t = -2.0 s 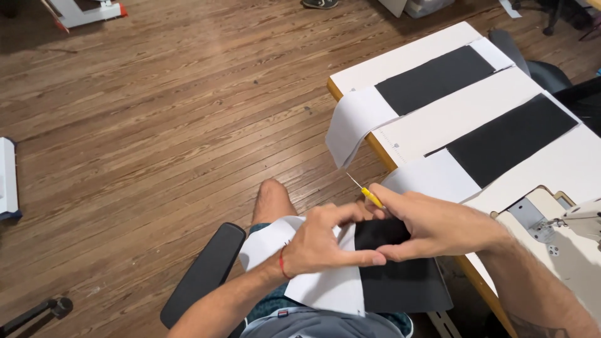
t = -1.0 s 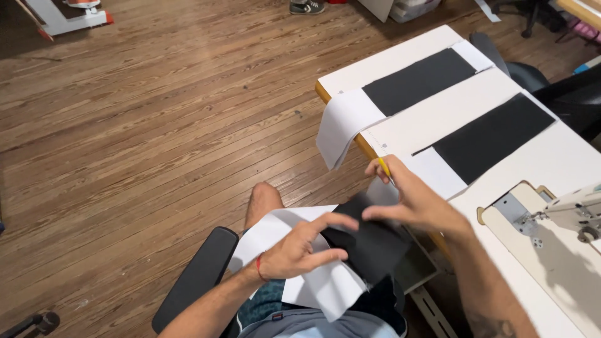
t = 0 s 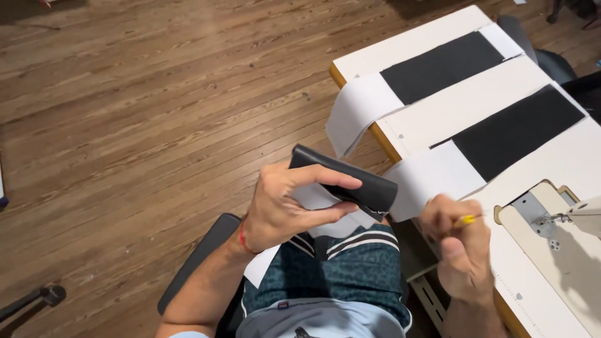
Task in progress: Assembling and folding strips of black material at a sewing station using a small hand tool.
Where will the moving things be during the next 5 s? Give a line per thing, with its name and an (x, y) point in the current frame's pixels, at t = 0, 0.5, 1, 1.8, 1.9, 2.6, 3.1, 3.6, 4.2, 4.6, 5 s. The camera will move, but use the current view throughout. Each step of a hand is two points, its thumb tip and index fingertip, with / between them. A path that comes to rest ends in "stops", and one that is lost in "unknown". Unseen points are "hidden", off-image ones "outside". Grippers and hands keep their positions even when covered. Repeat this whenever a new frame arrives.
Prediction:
yellow-handled seam ripper: (468, 220) (399, 243) (390, 244) (384, 236) (385, 235) (396, 243) (398, 240) (400, 241) (403, 242) (410, 248) (408, 249)
black and white stitched fabric strip: (340, 188) (322, 181) (329, 190) (338, 193) (338, 192) (337, 196) (336, 198) (344, 199) stops
left hand: (358, 210)/(357, 184) (345, 196)/(340, 175) (351, 214)/(352, 190) (356, 215)/(362, 196) (355, 214)/(362, 196) (359, 220)/(362, 190) (359, 221)/(365, 189) (362, 220)/(366, 187) (364, 220)/(368, 186) (365, 220)/(367, 189) (365, 223)/(370, 193)
right hand: (441, 234)/(445, 242) (404, 257)/(409, 266) (400, 253)/(412, 275) (397, 244)/(413, 269) (399, 243)/(415, 270) (412, 253)/(407, 273) (411, 252)/(405, 267) (412, 254)/(406, 268) (416, 252)/(410, 272) (424, 257)/(428, 274) (422, 261)/(422, 275)

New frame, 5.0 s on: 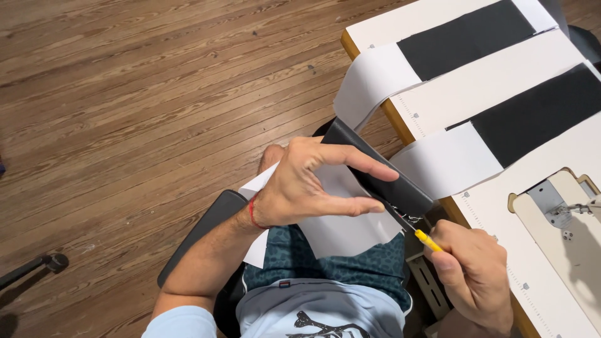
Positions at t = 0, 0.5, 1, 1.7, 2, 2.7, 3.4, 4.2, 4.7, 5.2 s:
yellow-handled seam ripper: (423, 237) (419, 235) (418, 233) (457, 214) (480, 191) (486, 200) (482, 174) (403, 215) (394, 209) (390, 198)
black and white stitched fabric strip: (362, 183) (363, 185) (364, 184) (368, 185) (372, 189) (381, 165) (371, 157) (363, 146) (382, 154) (383, 147)
left hand: (383, 211)/(390, 177) (384, 213)/(392, 179) (384, 209)/(392, 174) (392, 212)/(402, 177) (394, 219)/(410, 192) (395, 185)/(369, 198) (382, 183)/(374, 194) (386, 185)/(377, 185) stops
right hand: (440, 251)/(435, 264) (434, 248)/(438, 266) (431, 248)/(426, 261) (462, 230)/(442, 240) (413, 220)/(450, 211) (404, 181)/(451, 206) (432, 182)/(451, 187) (404, 227)/(415, 267) (394, 222)/(403, 256) (394, 213)/(388, 241)

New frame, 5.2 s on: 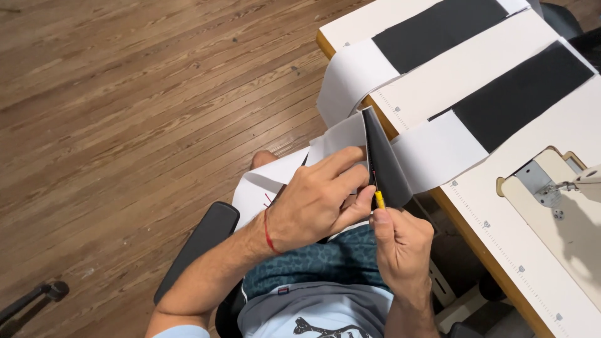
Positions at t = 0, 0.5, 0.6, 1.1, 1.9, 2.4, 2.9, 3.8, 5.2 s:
yellow-handled seam ripper: (378, 197) (377, 194) (377, 193) (379, 195) (444, 149) (478, 150) (452, 131) (435, 130) (423, 115)
black and white stitched fabric strip: (364, 148) (363, 146) (364, 143) (362, 146) (366, 201) (362, 196) (354, 194) (368, 200) (380, 200)
left hand: (370, 187)/(357, 188) (368, 181)/(362, 178) (368, 182)/(362, 184) (358, 162)/(354, 172) (364, 198)/(347, 209) (355, 181)/(334, 198) (354, 206)/(403, 157) (386, 225)/(357, 184) (380, 202)/(356, 195)
right hand: (382, 213)/(380, 241) (379, 211)/(372, 235) (377, 210)/(369, 230) (385, 208)/(383, 246) (385, 195)/(412, 173) (385, 178)/(439, 173) (379, 188)/(428, 166) (386, 207)/(417, 168) (398, 193)/(427, 150)

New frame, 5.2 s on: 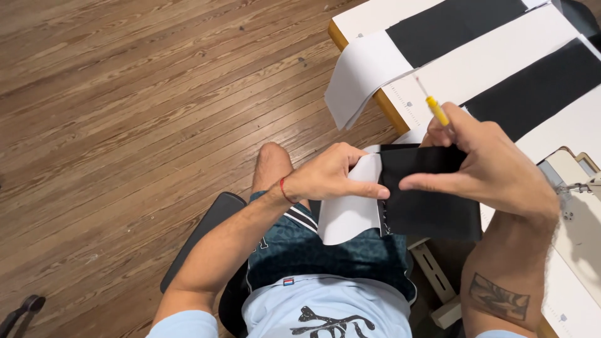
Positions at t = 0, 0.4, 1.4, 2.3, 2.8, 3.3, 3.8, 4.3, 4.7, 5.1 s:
yellow-handled seam ripper: (435, 108) (463, 103) (429, 230) (418, 225) (413, 221) (409, 225) (409, 224) (402, 217) stops
black and white stitched fabric strip: (387, 194) (391, 205) (373, 195) (374, 192) (372, 189) stops
left hand: (387, 196)/(363, 189) (387, 219)/(373, 212) (390, 193)/(385, 179) (393, 203)/(382, 192) (385, 202)/(355, 192) (386, 206)/(369, 192) (388, 208)/(382, 192) (380, 204)/(349, 189) (381, 205)/(359, 191) (384, 208)/(377, 192)
right hand: (406, 187)/(438, 145) (410, 178)/(455, 146) (441, 241)/(457, 262) (424, 244)/(443, 256) (427, 237)/(436, 260) (418, 241)/(430, 260) (416, 243)/(428, 259) (415, 234)/(429, 257) (410, 238)/(418, 254) (404, 238)/(412, 248)

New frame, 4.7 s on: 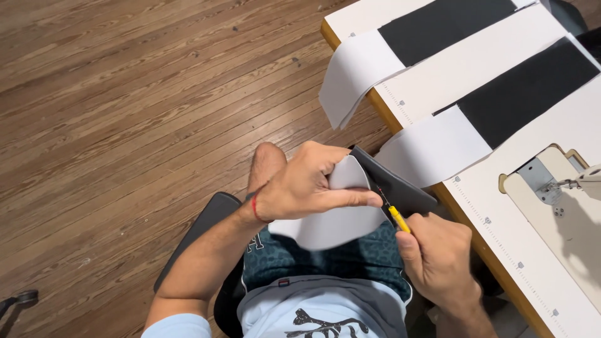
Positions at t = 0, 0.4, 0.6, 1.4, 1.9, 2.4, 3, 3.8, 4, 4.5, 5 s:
yellow-handled seam ripper: (396, 215) (395, 216) (392, 211) (390, 212) (388, 203) (390, 195) (406, 212) (404, 208) (403, 207) (407, 206) (408, 209)
black and white stitched fabric strip: (364, 188) (363, 188) (363, 187) (368, 187) (369, 185) (372, 184) (372, 201) (375, 208) (373, 208) (379, 208) (378, 209)
left hand: (377, 204)/(354, 191) (380, 207)/(372, 191) (375, 203)/(347, 188) (379, 206)/(352, 191) (378, 206)/(371, 190) (394, 182)/(353, 178) (388, 200)/(369, 193) (393, 209)/(374, 200) (390, 205)/(373, 196) (387, 187)/(366, 199) (387, 186)/(357, 194)
right hand: (405, 236)/(414, 252) (400, 236)/(408, 247) (401, 231)/(410, 248) (395, 229)/(405, 243) (394, 219)/(395, 237) (392, 214)/(398, 226) (416, 226)/(426, 248) (413, 223)/(411, 235) (416, 223)/(414, 240) (412, 221)/(413, 226) (417, 225)/(414, 237)

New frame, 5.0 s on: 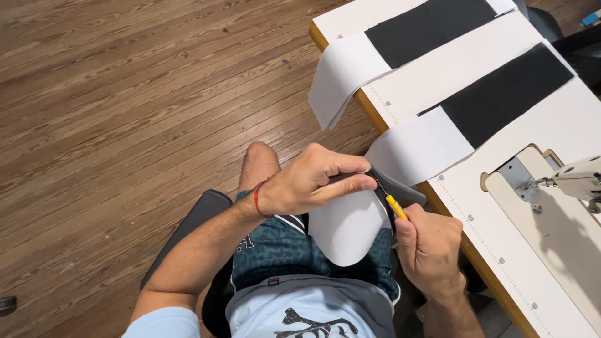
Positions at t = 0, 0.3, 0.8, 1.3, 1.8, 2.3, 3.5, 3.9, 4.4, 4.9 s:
yellow-handled seam ripper: (394, 206) (393, 204) (392, 203) (392, 207) (396, 208) (394, 205) (451, 187) (454, 194) (481, 205) (487, 201)
black and white stitched fabric strip: (364, 205) (363, 205) (357, 202) (361, 210) (363, 216) (353, 209) (352, 238) (360, 246) (372, 262) (378, 268)
left hand: (372, 183)/(344, 190) (374, 186)/(344, 192) (365, 189)/(344, 186) (371, 187)/(355, 193) (376, 195)/(354, 200) (369, 194)/(349, 193) (377, 209)/(370, 208) (381, 213)/(382, 214) (401, 222)/(393, 224) (398, 225)/(405, 227)
right hand: (402, 221)/(401, 233) (404, 221)/(400, 235) (408, 217)/(410, 243) (397, 225)/(397, 233) (405, 224)/(403, 240) (414, 215)/(408, 247) (431, 212)/(419, 208) (397, 218)/(425, 218) (413, 229)/(443, 227) (421, 230)/(451, 226)

